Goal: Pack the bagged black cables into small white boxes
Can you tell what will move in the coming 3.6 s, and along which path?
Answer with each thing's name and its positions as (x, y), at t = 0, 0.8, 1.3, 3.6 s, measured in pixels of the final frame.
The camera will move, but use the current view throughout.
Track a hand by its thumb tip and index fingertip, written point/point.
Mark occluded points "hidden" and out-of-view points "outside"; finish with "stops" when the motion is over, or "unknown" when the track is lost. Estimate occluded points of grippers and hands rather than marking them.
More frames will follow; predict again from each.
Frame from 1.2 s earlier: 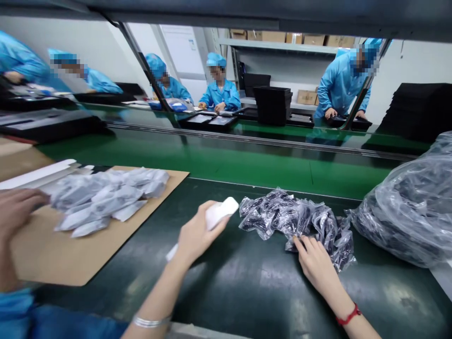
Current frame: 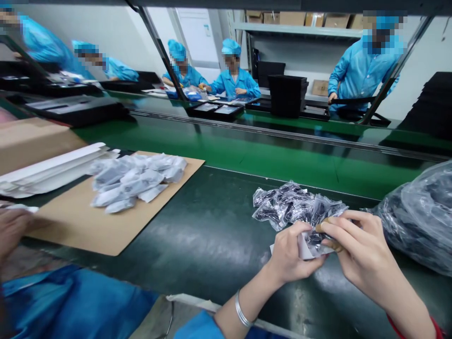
long narrow white box: (297, 247) (311, 246) (315, 244) outside
left hand: (324, 252)/(311, 227) (336, 252)/(314, 230) (335, 251)/(317, 229) unknown
right hand: (336, 235)/(317, 229) (347, 245)/(342, 227) (331, 258)/(324, 243) outside

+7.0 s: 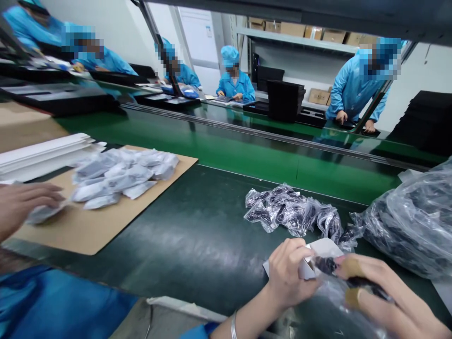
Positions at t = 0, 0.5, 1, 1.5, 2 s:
bagged black cable: (347, 281) (318, 247) hidden hidden hidden
left hand: (322, 269)/(314, 255) (314, 256)/(302, 237) (322, 259)/(303, 233) (325, 269)/(310, 250) (323, 272)/(307, 247)
right hand: (350, 300)/(337, 302) (326, 257)/(329, 246) (320, 260)/(306, 254) (341, 264)/(340, 251) (319, 278)/(309, 258)

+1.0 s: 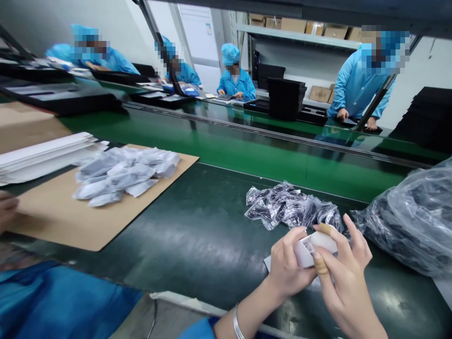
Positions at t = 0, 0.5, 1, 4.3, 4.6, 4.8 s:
long narrow white box: (300, 254) (301, 260) (299, 261) outside hidden hidden
long narrow white box: hidden hidden (146, 210) (266, 251) (289, 250) (290, 247)
left hand: (322, 256)/(303, 230) (326, 265)/(310, 247) (323, 269)/(307, 244) (278, 251)/(272, 239) (296, 250)/(295, 244) (300, 247)/(295, 240)
right hand: (320, 256)/(306, 250) (341, 261)/(340, 248) (319, 274)/(309, 255) outside (348, 231)/(364, 220) (351, 238)/(365, 224)

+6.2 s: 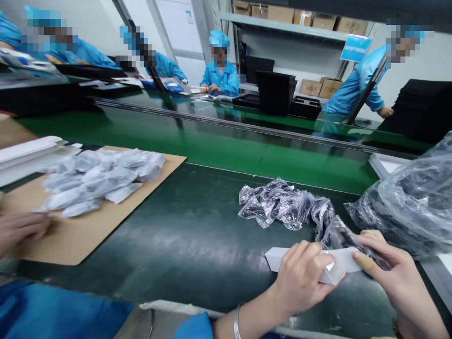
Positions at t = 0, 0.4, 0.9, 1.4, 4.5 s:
long narrow white box: (311, 264) (316, 259) (314, 259) (314, 257) outside
left hand: (344, 277)/(331, 260) (329, 264)/(321, 251) (335, 270)/(319, 242) (336, 267)/(316, 239) (236, 234)/(207, 215)

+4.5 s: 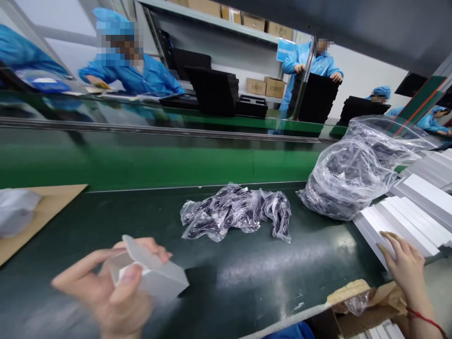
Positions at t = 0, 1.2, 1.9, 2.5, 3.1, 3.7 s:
long narrow white box: (150, 273) (254, 255) (250, 244) (250, 246) (253, 251) (247, 255)
bagged black cable: (281, 217) (288, 251) (257, 243) (252, 239) hidden hidden
left hand: (156, 267)/(107, 258) (268, 257)/(251, 247) (261, 246)/(231, 236) (256, 245)/(234, 233) (269, 249)/(248, 243) (259, 255)/(239, 238)
right hand: (382, 245)/(383, 233) (286, 261)/(281, 243) (264, 246)/(264, 253) (253, 247)/(248, 248) (264, 249)/(254, 241) (244, 283)/(240, 254)

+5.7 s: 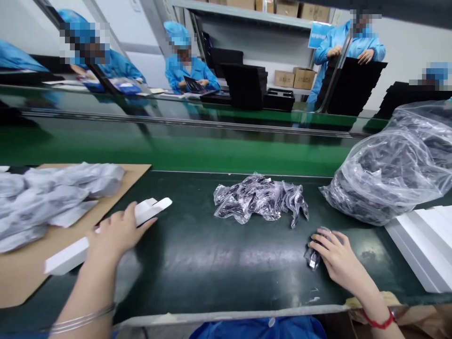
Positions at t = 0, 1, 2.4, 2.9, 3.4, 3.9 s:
long narrow white box: (104, 237) (270, 240) (270, 240) (269, 242) (274, 242) (275, 245)
left hand: (162, 209)/(145, 206) (273, 242)/(268, 233) (289, 248)/(265, 228) (286, 249)/(269, 227) (291, 246)/(273, 223) (293, 248)/(272, 223)
right hand: (327, 250)/(308, 245) (311, 262)/(321, 242) (283, 247)/(281, 238) (277, 251)/(266, 234) (288, 244)/(285, 239) (274, 264)/(275, 252)

